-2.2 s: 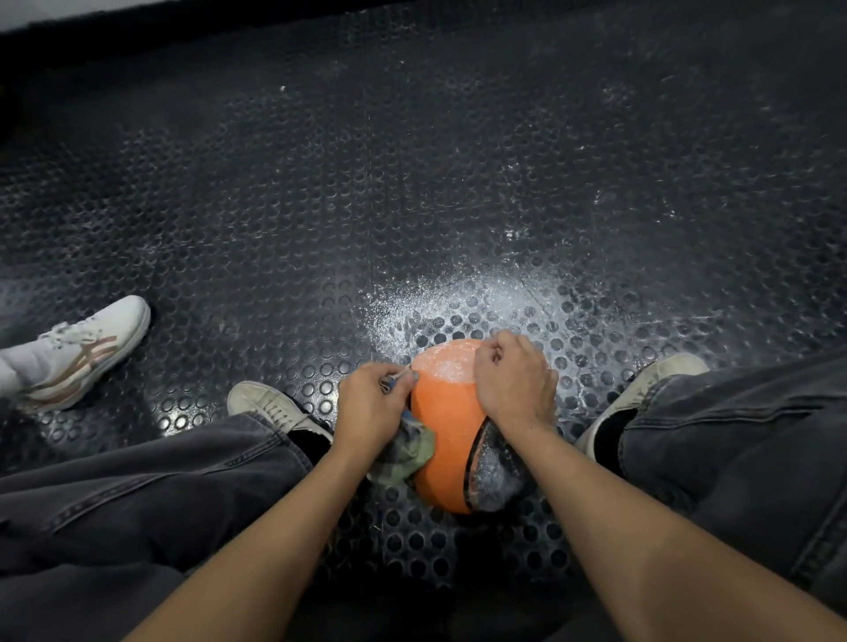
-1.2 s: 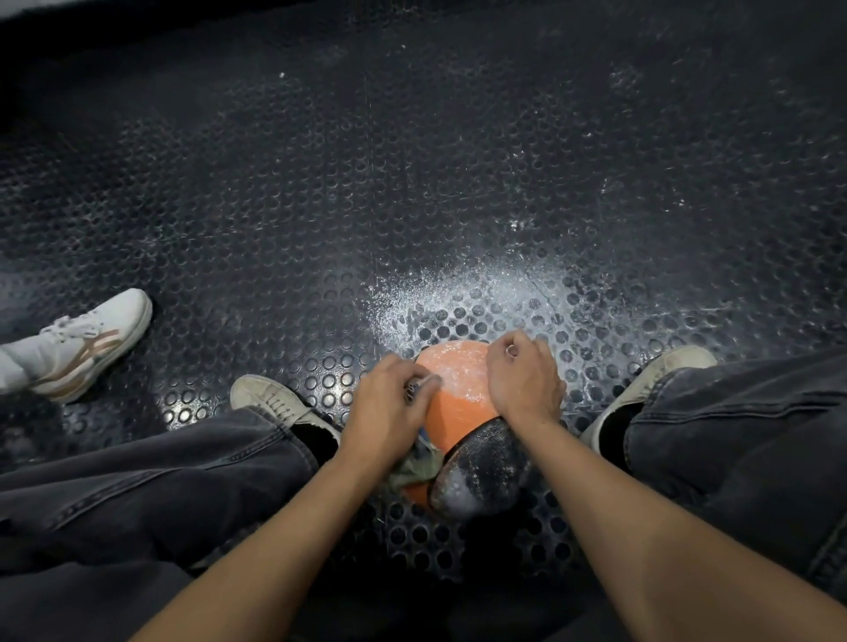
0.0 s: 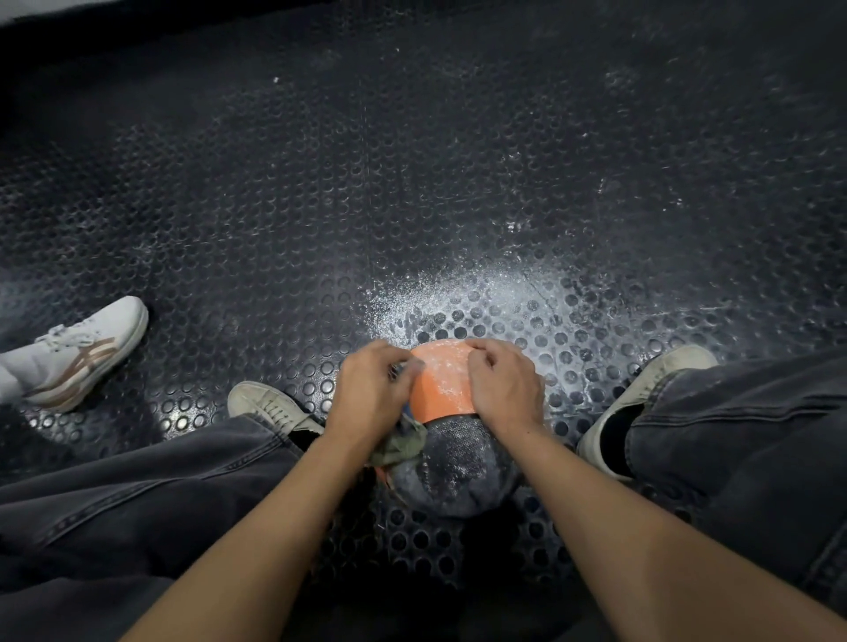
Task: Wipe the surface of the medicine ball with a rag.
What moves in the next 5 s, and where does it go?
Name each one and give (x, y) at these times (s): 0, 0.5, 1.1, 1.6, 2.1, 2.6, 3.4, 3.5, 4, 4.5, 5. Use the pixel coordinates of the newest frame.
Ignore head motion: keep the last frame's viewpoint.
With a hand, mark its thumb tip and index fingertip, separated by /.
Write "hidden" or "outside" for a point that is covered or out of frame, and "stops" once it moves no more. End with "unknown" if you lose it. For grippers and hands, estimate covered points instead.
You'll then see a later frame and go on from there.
orange and black medicine ball: (450, 429) (441, 429) (443, 426) (439, 429) (437, 433) stops
green and blue rag: (400, 432) (409, 468) (407, 464) (419, 469) (408, 479) (383, 440) (348, 409) (366, 377) (392, 380) (399, 382) (415, 379)
left hand: (420, 356)/(414, 350) (446, 397)/(443, 398) (437, 388)/(436, 388) (454, 405)/(453, 403) (449, 400)/(445, 404) (407, 359)/(404, 357) (370, 363)/(376, 336) (367, 377)/(377, 339) (408, 394)/(411, 371) (414, 383)/(411, 384) (424, 376)/(426, 375)
right hand: (478, 344)/(466, 336) (468, 346)/(459, 344) (471, 343)/(461, 343) (473, 348)/(467, 351) (469, 343)/(467, 351) (463, 343)/(461, 357) stops

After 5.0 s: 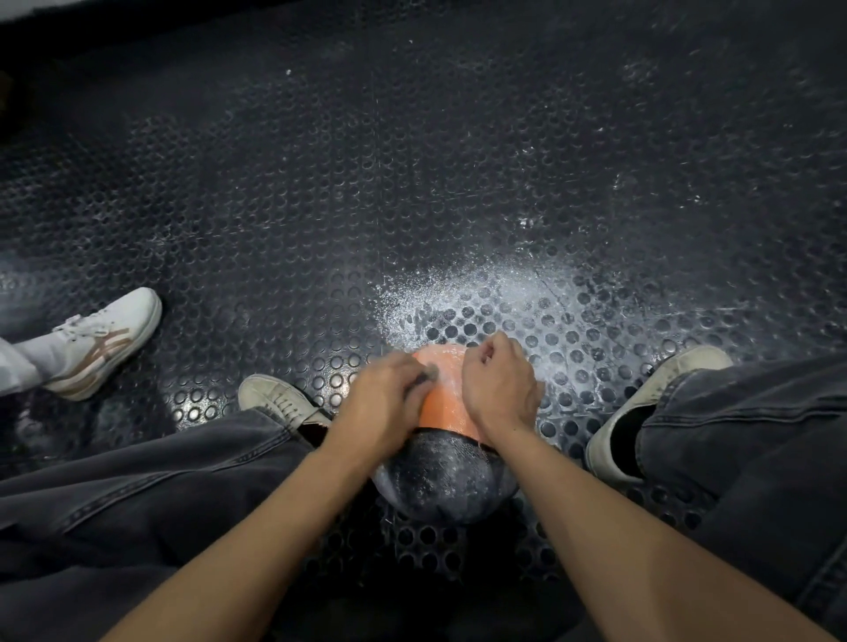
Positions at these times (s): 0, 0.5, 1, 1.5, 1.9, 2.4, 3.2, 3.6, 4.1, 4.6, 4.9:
orange and black medicine ball: (443, 436) (446, 440) (444, 444) (446, 448) (449, 446) (448, 443) (448, 446) (455, 449) (469, 452) (477, 458) (479, 456)
green and blue rag: (425, 376) (416, 377) (405, 371) (392, 373) (436, 413) (446, 410) (423, 413) (445, 401) (436, 411) (463, 440) (480, 441)
left hand: (434, 374)/(436, 372) (426, 378)/(427, 380) (415, 369)/(414, 371) (404, 373)/(402, 386) (439, 413)/(446, 412) (443, 416)/(454, 412) (424, 417)/(438, 410) (448, 406)/(452, 403) (443, 412)/(454, 400) (465, 439)/(479, 416) (498, 437)/(491, 440)
right hand: (476, 345)/(476, 356) (469, 348)/(471, 361) (467, 349)/(469, 360) (456, 353)/(460, 366) (460, 349)/(461, 365) (467, 344)/(465, 362) (466, 346)/(465, 363) (470, 349)/(467, 363) (512, 349)/(509, 365) (541, 383)/(525, 401) (535, 372)/(515, 383)

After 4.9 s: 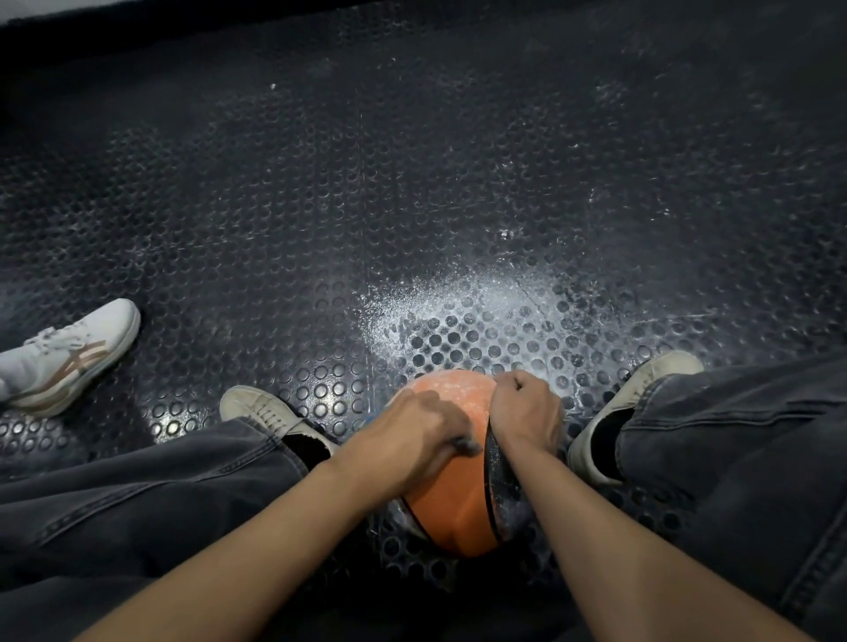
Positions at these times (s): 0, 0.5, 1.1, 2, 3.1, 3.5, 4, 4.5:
green and blue rag: (463, 445) (476, 416) (469, 442) (451, 403) (455, 395) (461, 398) (453, 419) (453, 435)
left hand: (481, 440)/(475, 444) (484, 421)/(479, 424) (479, 444)/(483, 446) (459, 408)/(464, 409) (456, 395)/(461, 394) (464, 396)/(470, 394) (457, 422)/(466, 421) (460, 436)/(463, 437)
right hand: (516, 378)/(498, 389) (494, 374)/(470, 374) (493, 380)/(467, 375) (487, 375)/(464, 371) (483, 361)/(469, 370) (484, 358)/(472, 370) (502, 358)/(485, 368) (503, 364)/(487, 372)

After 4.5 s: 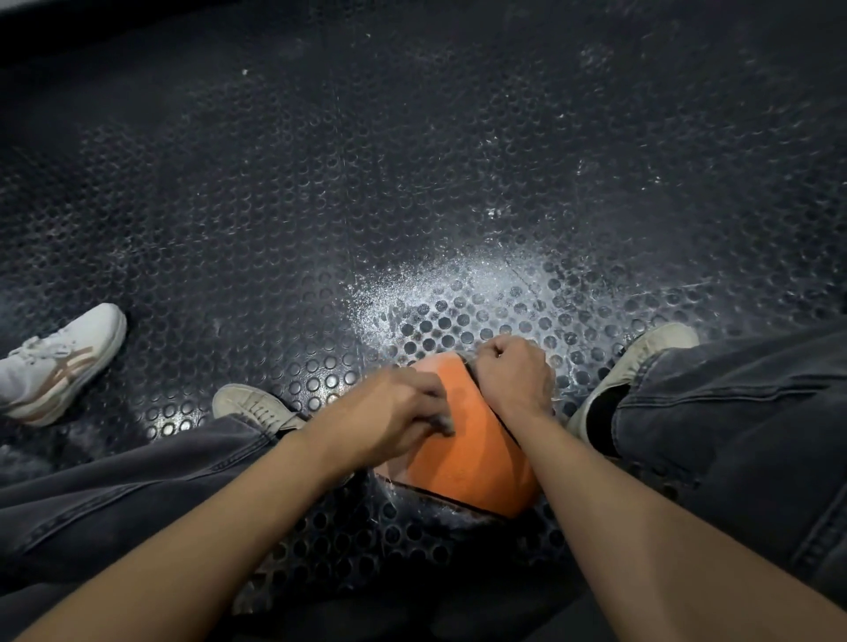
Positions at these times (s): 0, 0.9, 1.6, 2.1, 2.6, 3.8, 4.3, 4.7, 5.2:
orange and black medicine ball: (455, 439) (444, 442) (452, 439) (451, 446) (451, 445) (452, 445) (446, 449) (430, 448) (430, 451)
green and blue rag: (441, 424) (411, 329) (422, 428) (400, 398) (387, 389) (403, 381) (425, 408) (386, 382) (425, 406)
left hand: (448, 424)/(452, 424) (417, 334)/(423, 333) (427, 427)/(438, 423) (409, 398)/(422, 392) (398, 391)/(407, 384) (407, 375)/(418, 371) (427, 405)/(440, 404) (391, 378)/(404, 375) (425, 400)/(438, 403)
right hand: (491, 347)/(476, 356) (433, 352)/(429, 354) (458, 347)/(453, 350) (473, 344)/(474, 355) (474, 341)/(476, 360) (470, 353)/(455, 347) (465, 352)/(458, 372) (451, 351)/(448, 369) (455, 353)/(452, 365)

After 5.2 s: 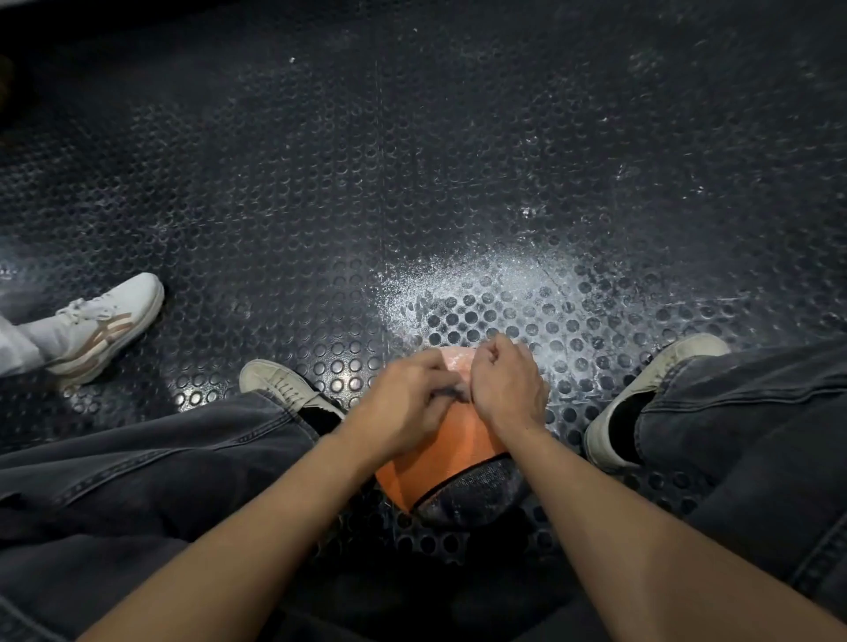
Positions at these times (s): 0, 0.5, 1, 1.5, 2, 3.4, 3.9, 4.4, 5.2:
orange and black medicine ball: (453, 438) (444, 438) (445, 435) (446, 438) (441, 437) (445, 437) (430, 422) (468, 420) (491, 409)
green and blue rag: (454, 392) (424, 367) (418, 363) (442, 398) (424, 374) (409, 374) (364, 346) (381, 360) (457, 382)
left hand: (455, 386)/(466, 390) (430, 364)/(443, 365) (418, 358)/(432, 360) (443, 397)/(457, 397) (428, 369)/(444, 370) (421, 377)/(429, 362) (381, 341)/(382, 336) (399, 352)/(405, 344) (458, 381)/(461, 370)
right hand: (484, 344)/(480, 356) (474, 347)/(472, 360) (468, 345)/(467, 360) (470, 344)/(470, 363) (474, 348)/(471, 361) (494, 352)/(489, 371) (492, 358)/(478, 390) (522, 338)/(511, 369) (542, 329)/(530, 340)

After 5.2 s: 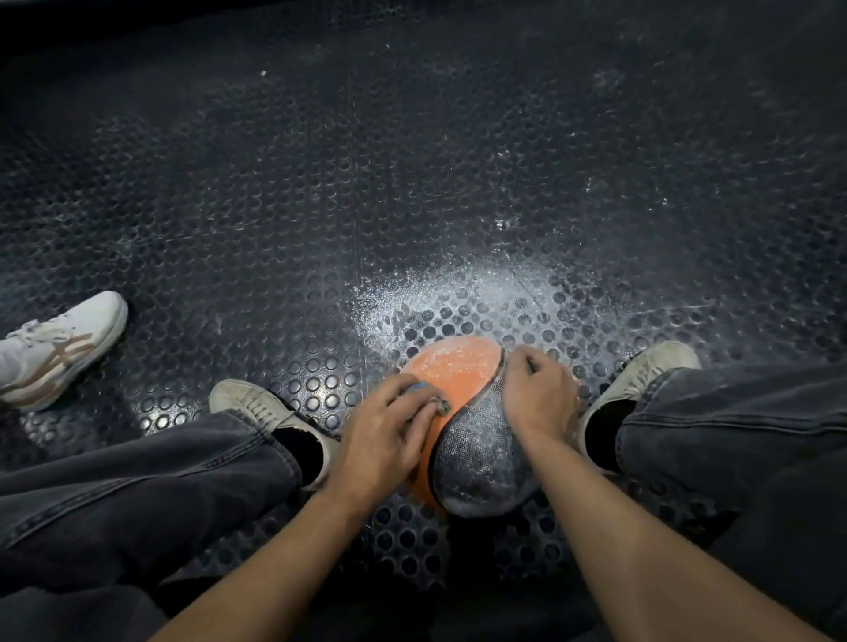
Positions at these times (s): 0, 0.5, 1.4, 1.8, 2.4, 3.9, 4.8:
orange and black medicine ball: (468, 426) (465, 429) (467, 432) (471, 435) (471, 433) (463, 456) (474, 451)
green and blue rag: (433, 401) (454, 412) (478, 390) (474, 409) (477, 377) (470, 380) (453, 434)
left hand: (433, 400)/(437, 388) (452, 407)/(455, 398) (476, 382)/(482, 379) (475, 399)/(481, 395) (472, 366)/(473, 366) (474, 366)/(476, 368) (463, 448)/(471, 442)
right hand: (516, 344)/(506, 354) (515, 344)/(502, 373) (502, 336)/(495, 359) (505, 339)/(499, 362) (508, 341)/(505, 365) (488, 348)/(487, 369) (521, 354)/(515, 372)

